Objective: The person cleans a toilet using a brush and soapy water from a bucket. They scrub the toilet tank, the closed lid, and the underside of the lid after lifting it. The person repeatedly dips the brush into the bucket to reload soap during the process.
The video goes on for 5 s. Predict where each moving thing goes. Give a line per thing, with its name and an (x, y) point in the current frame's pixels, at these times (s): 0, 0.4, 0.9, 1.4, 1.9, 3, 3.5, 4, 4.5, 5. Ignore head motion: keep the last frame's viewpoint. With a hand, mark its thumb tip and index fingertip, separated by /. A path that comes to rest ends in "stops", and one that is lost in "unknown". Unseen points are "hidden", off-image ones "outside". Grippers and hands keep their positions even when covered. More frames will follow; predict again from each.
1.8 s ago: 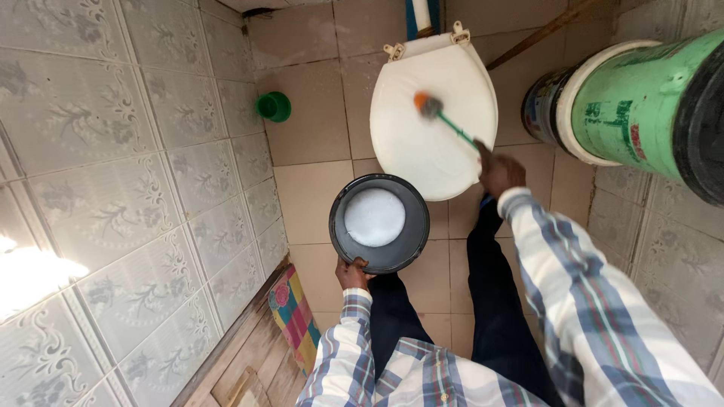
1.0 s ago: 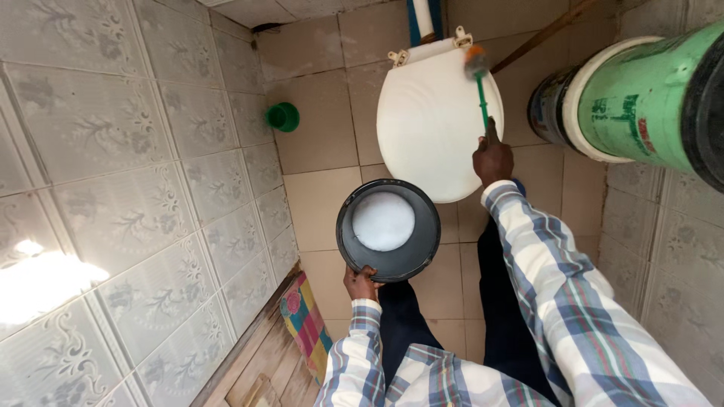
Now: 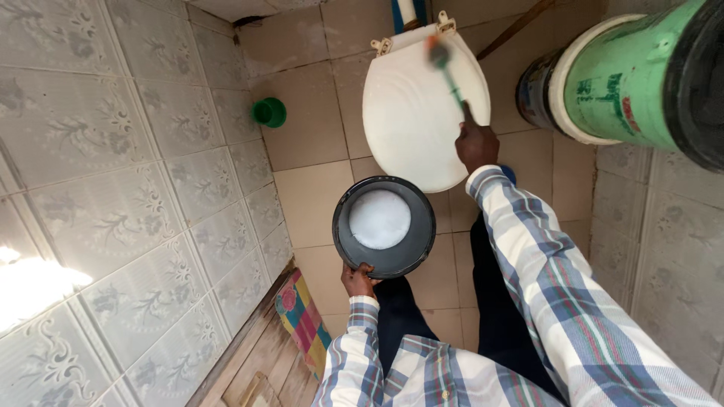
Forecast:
green toilet brush with orange-tipped bristles: (451, 84) (458, 146) (454, 105) (481, 192) (428, 88) (500, 162) (508, 148) (496, 110) (487, 165) (476, 177)
right hand: (463, 129)/(466, 109) (488, 181)/(479, 160) (470, 148)/(471, 121) (502, 228)/(497, 204) (451, 131)/(449, 105) (510, 206)/(514, 183) (511, 190)/(519, 168) (508, 158)/(513, 136) (501, 204)/(498, 181) (491, 219)/(490, 196)

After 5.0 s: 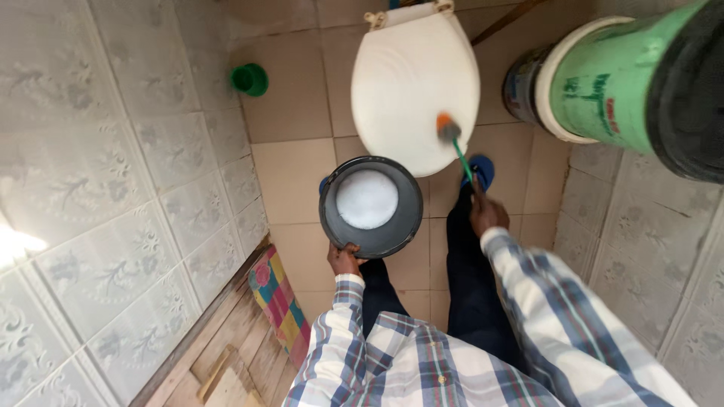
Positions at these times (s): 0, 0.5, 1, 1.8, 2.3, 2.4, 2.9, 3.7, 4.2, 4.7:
green toilet brush with orange-tipped bristles: (460, 155) (423, 139) (438, 216) (374, 216) (364, 201) (359, 199) (377, 194) (436, 203) (423, 176) (415, 196)
black plastic bucket: (370, 208) (368, 221) (356, 219) (361, 200) (348, 186) stops
left hand: (353, 245)/(344, 230) (356, 257)/(346, 242) (357, 249)/(347, 240) (361, 226)/(355, 222) (348, 234)/(348, 227) (346, 227)/(346, 219) (349, 188)/(344, 178) (366, 191)/(383, 191) (361, 200)/(387, 197) (376, 197)/(397, 195)
right hand: (474, 198)/(474, 175) (443, 179)/(441, 158) (457, 252)/(455, 231) (396, 247)/(394, 229) (370, 212)/(369, 207) (372, 214)/(370, 208) (405, 220)/(405, 206) (464, 231)/(462, 216) (452, 209)/(450, 194) (446, 226)/(442, 209)

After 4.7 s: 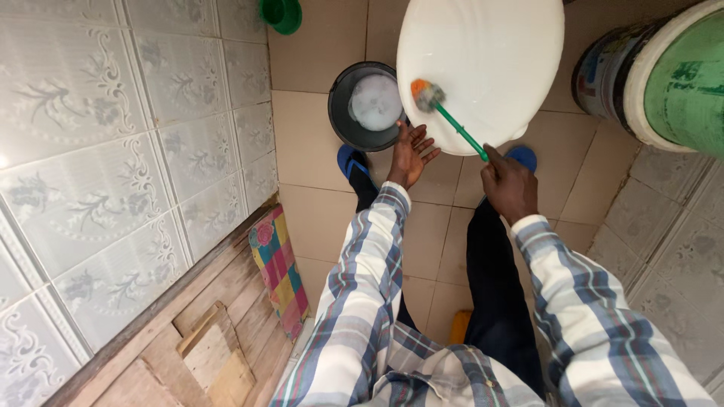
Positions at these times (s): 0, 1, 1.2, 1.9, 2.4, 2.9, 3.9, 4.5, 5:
green toilet brush with orange-tipped bristles: (455, 124) (588, 70) (587, 71) (619, 55) outside outside (394, 183) (429, 125) (541, 60)
white toilet seat with hinged lid: (480, 61) (468, 1) outside outside outside outside (465, 143) (465, 143) (462, 79)
left hand: (398, 123)/(422, 128) (516, 94)/(516, 39) (513, 93)/(517, 36) outside outside outside (332, 193)/(357, 184) (351, 122)/(350, 107) (428, 159)/(410, 158)
right hand: (488, 169)/(487, 148) (584, 146)/(597, 122) (588, 149)/(601, 124) (611, 139)/(624, 113) (606, 52)/(566, 48) (524, 69)/(530, 44) (395, 208)/(401, 197) (462, 175)/(461, 160) (538, 90)/(554, 69)

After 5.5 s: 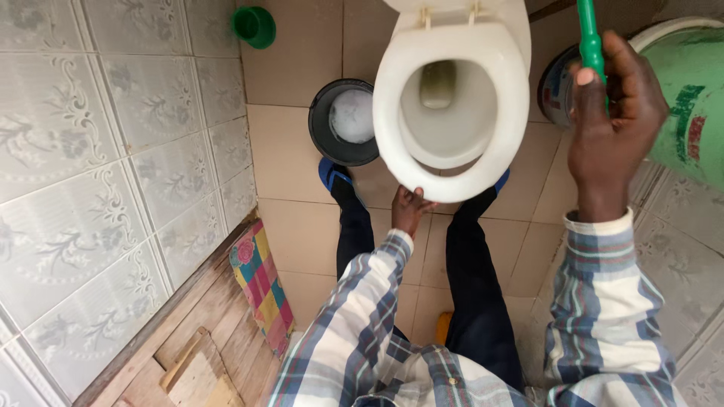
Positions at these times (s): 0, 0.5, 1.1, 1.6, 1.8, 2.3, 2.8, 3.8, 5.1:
green toilet brush with orange-tipped bristles: (587, 23) (500, 53) (435, 79) (430, 75) (397, 151) (358, 153) (356, 172) (425, 127) (417, 122)
white toilet seat with hinged lid: (451, 74) (439, 118) (432, 133) (423, 149) (425, 153) (429, 168) (432, 167) (432, 126) (436, 127)
left hand: (420, 184)/(416, 178) (390, 270)/(391, 266) (387, 288)/(387, 287) (393, 304)/(394, 305) (403, 306)/(403, 305) (414, 319)/(416, 313) (416, 323)/(419, 317) (382, 310)/(386, 301) (373, 300)/(376, 302)
right hand: (586, 69)/(605, 38) (499, 101)/(505, 83) (464, 115)/(465, 101) (451, 109)/(454, 102) (422, 185)/(421, 167) (361, 168)/(369, 164) (377, 173)/(373, 165) (472, 158)/(469, 149) (459, 165)/(454, 146)

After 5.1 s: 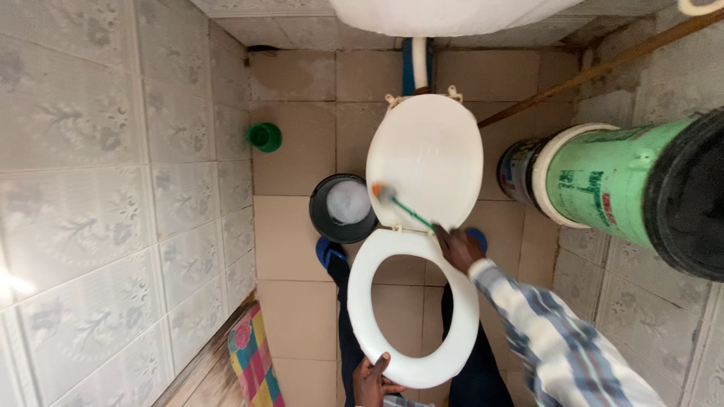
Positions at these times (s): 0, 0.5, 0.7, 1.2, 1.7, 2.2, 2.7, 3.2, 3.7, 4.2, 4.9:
green toilet brush with orange-tipped bristles: (407, 210) (426, 157) (417, 228) (421, 182) (476, 197) (445, 232) (481, 238) (491, 239) (439, 232) (420, 216) (424, 209)
white toilet seat with hinged lid: (419, 215) (414, 217) (416, 218) (419, 217) (415, 219) (421, 218) (429, 226) (422, 224) (428, 225) (415, 203) (425, 209)
left hand: (384, 351)/(387, 355) (386, 354)/(391, 362) (388, 352)/(393, 358) (387, 353)/(391, 355) (383, 353)/(388, 353) (386, 350)/(390, 352) (387, 352)/(390, 353) (386, 354)/(389, 353) (380, 347)/(381, 346) (326, 276)/(312, 266) (335, 277)/(326, 266)
right hand: (441, 239)/(436, 226) (452, 184)/(451, 175) (456, 249)/(448, 236) (458, 208)/(446, 193) (495, 240)/(492, 220) (485, 255)/(470, 240) (535, 256)/(506, 239) (544, 263)/(517, 241) (481, 252)/(465, 239) (450, 250)/(443, 235) (447, 243)/(444, 225)

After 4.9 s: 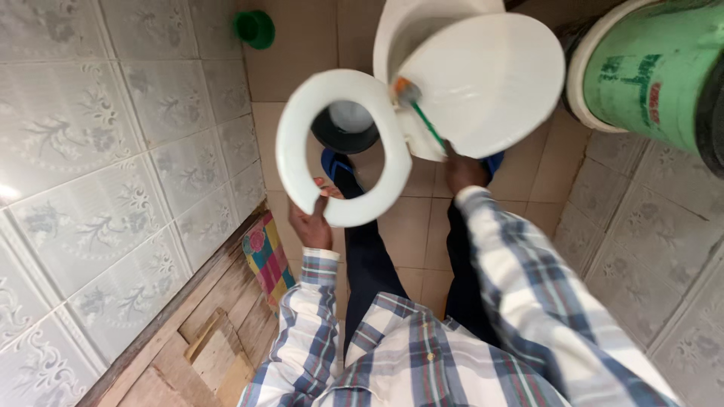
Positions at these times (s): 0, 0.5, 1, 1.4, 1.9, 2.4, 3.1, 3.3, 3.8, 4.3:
green toilet brush with orange-tipped bristles: (425, 120) (446, 168) (427, 156) (397, 93) (426, 129) (474, 107) (444, 153) (473, 151) (421, 168) (400, 134)
white toilet seat with hinged lid: (424, 110) (399, 105) (396, 105) (397, 98) (423, 131) (394, 86) (392, 81) (390, 79) (385, 86) (384, 88)
left hand: (326, 189)/(317, 178) (311, 181)/(302, 172) (311, 180)/(303, 173) (314, 181)/(308, 174) (334, 186)/(330, 180) (300, 129)/(296, 116) (298, 118)/(293, 104) (302, 117)/(300, 106) (309, 120)/(308, 108) (320, 98)/(319, 79)
right hand: (450, 156)/(447, 137) (469, 205)/(465, 184) (454, 194)/(449, 174) (416, 133)/(418, 114) (444, 168)/(446, 148) (474, 147)/(478, 128) (475, 188)/(468, 172) (488, 191)/(486, 168) (448, 198)/(441, 184) (431, 171)/(424, 152)

